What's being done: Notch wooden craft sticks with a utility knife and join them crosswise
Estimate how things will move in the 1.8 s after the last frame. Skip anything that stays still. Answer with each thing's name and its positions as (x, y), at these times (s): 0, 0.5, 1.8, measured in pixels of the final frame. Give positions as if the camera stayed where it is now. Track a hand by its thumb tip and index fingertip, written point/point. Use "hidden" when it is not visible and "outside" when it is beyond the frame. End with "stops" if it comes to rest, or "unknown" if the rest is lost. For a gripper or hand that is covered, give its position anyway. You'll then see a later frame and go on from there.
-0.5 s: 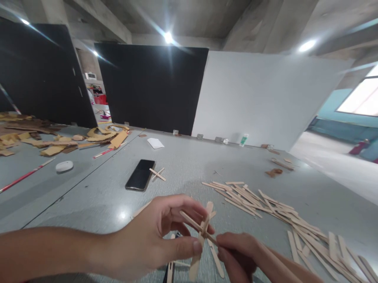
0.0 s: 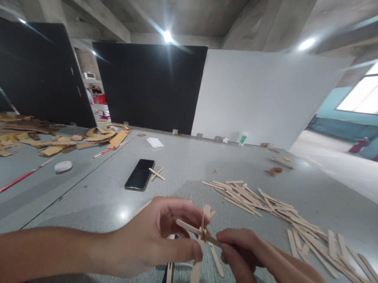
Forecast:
cross of joined wooden craft sticks: (202, 234) (194, 211) (172, 170)
left hand: (210, 255)/(210, 230) (203, 252)/(196, 204) (177, 178)/(174, 165)

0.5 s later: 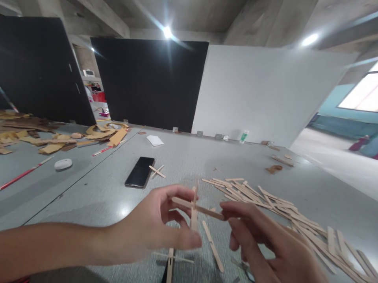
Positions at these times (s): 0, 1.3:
cross of joined wooden craft sticks: (194, 208) (172, 168)
left hand: (204, 249)/(197, 202) (178, 175)/(174, 162)
right hand: (231, 218)/(220, 211) (243, 203)/(235, 200)

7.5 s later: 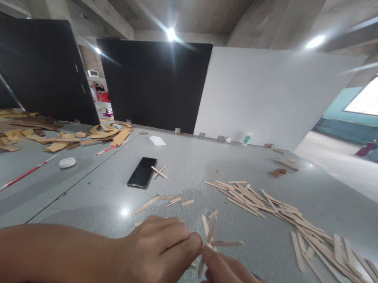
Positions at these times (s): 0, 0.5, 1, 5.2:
cross of joined wooden craft sticks: (209, 243) (211, 253) hidden (207, 231)
left hand: (192, 259)/(199, 251) (201, 250)/(192, 267) outside (204, 236)/(186, 264)

